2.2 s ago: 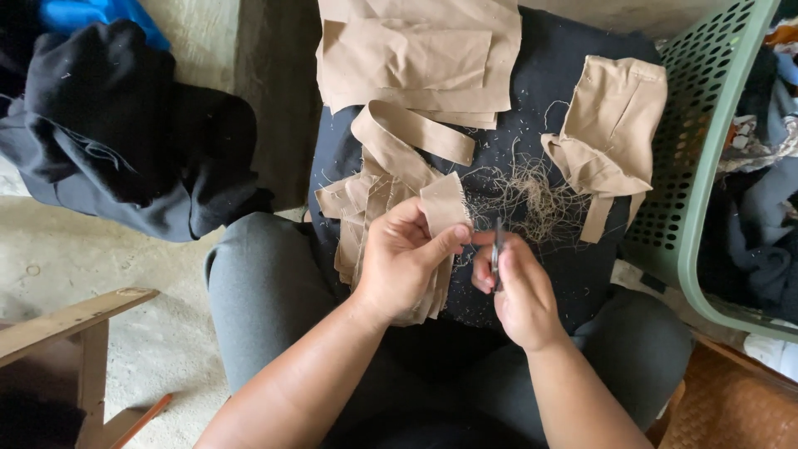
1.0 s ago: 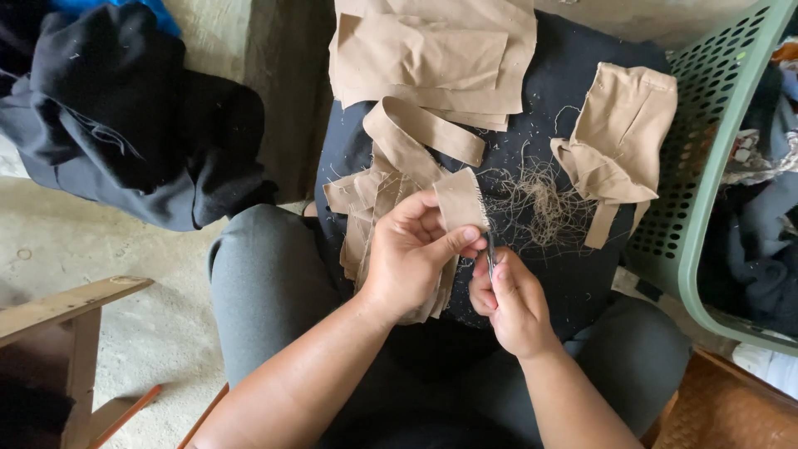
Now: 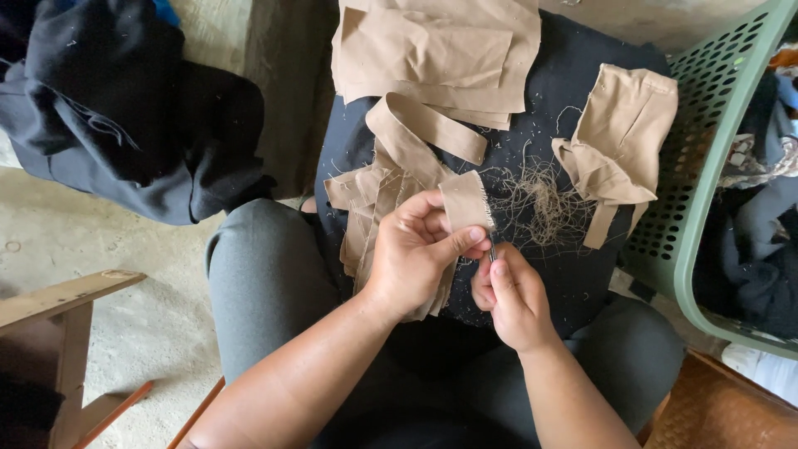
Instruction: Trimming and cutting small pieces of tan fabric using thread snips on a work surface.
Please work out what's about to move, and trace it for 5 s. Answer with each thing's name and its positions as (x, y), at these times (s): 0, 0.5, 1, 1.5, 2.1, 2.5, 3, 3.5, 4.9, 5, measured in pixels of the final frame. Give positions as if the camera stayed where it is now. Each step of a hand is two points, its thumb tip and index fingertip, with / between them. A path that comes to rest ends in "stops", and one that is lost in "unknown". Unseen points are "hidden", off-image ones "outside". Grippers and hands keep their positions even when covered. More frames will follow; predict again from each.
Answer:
left hand: (483, 232)/(471, 202) (482, 232)/(470, 202) (481, 230)/(469, 197) (484, 235)/(472, 199) (485, 239)/(473, 201) (488, 238)/(474, 200) (485, 239)/(472, 197) (460, 206)/(470, 209) (484, 242)/(480, 208) (483, 241)/(480, 207)

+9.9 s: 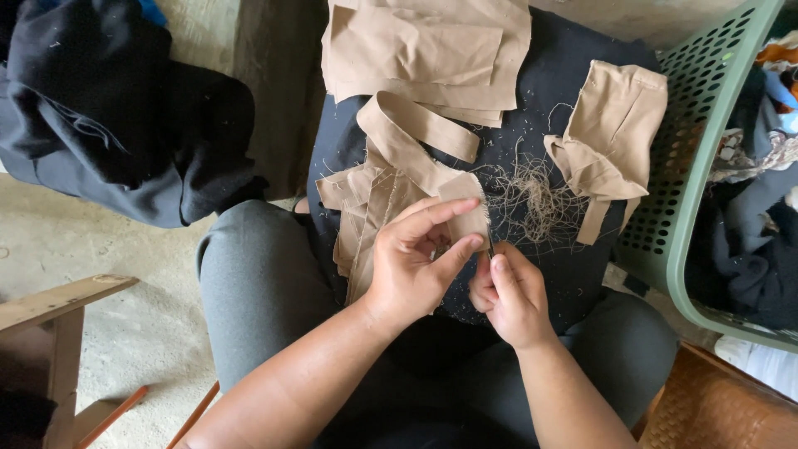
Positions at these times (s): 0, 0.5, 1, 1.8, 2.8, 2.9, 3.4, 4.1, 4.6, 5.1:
black metal thread snips: (490, 248) (489, 250) (493, 248) (492, 248) (496, 246) (495, 247) (494, 247) (497, 245) (498, 246) (525, 237)
left hand: (477, 238)/(469, 201) (476, 238)/(468, 199) (482, 243)/(475, 205) (480, 241)/(472, 203) (487, 247)/(482, 209) (487, 248)/(483, 210) (486, 246)/(480, 209) (491, 251)/(489, 211) (488, 251)/(488, 212) (497, 262)/(489, 209)
right hand: (497, 255)/(479, 280) (497, 255)/(475, 275) (498, 253)/(477, 272) (499, 253)/(476, 273) (500, 253)/(480, 271) (500, 252)/(480, 271) (500, 253)/(478, 270) (503, 251)/(480, 269) (503, 251)/(480, 267) (509, 250)/(494, 250)

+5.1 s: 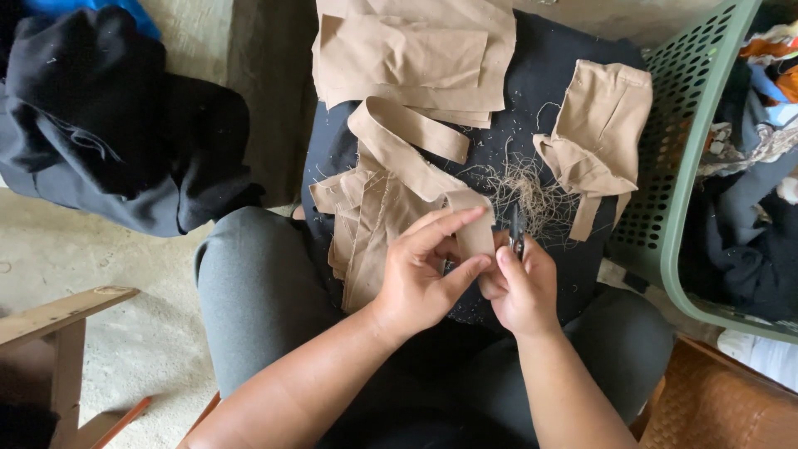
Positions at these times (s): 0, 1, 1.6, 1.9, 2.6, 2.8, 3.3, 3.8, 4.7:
black metal thread snips: (516, 234) (490, 265) (487, 253) stops
left hand: (488, 259)/(478, 207) (466, 241)/(458, 198) (470, 243)/(465, 199) (470, 244)/(464, 200) (471, 243)/(467, 200) (470, 244)/(466, 201) (468, 241)/(459, 194) (471, 244)/(464, 197) (471, 243)/(464, 198)
right hand: (501, 248)/(487, 249) (497, 259)/(483, 284) (492, 259)/(473, 278) (492, 259)/(473, 278) (492, 260)/(471, 273) (492, 261)/(470, 272) (494, 259)/(476, 280) (491, 258)/(472, 279) (491, 258)/(471, 275)

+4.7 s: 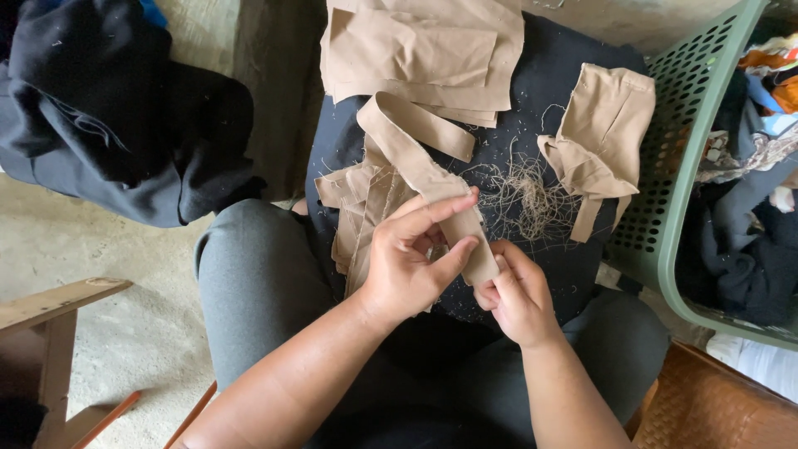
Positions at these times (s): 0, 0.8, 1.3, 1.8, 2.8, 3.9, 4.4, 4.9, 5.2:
left hand: (479, 239)/(474, 194) (481, 245)/(479, 197) (484, 245)/(482, 200) (484, 245)/(483, 200) (487, 251)/(482, 200) (489, 252)/(484, 196) (489, 256)/(480, 198) stops

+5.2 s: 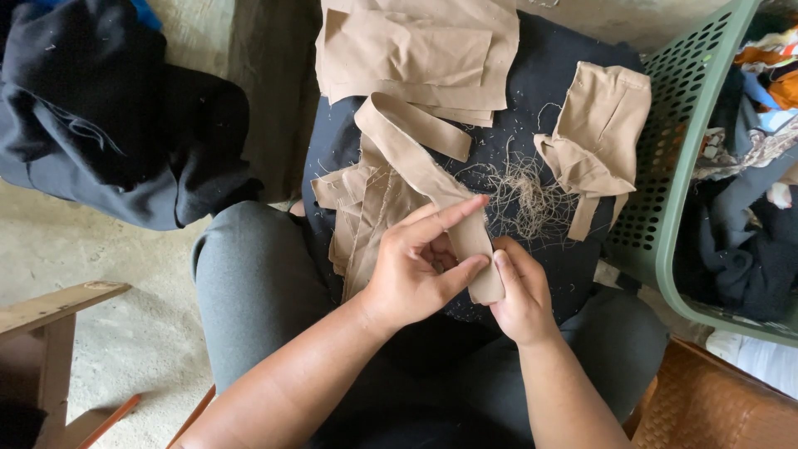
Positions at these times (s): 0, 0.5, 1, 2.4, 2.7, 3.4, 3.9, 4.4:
left hand: (484, 259)/(476, 196) (488, 260)/(480, 192) (473, 238)/(467, 197) (473, 239)/(462, 195) (473, 240)/(463, 197) (478, 246)/(468, 196) stops

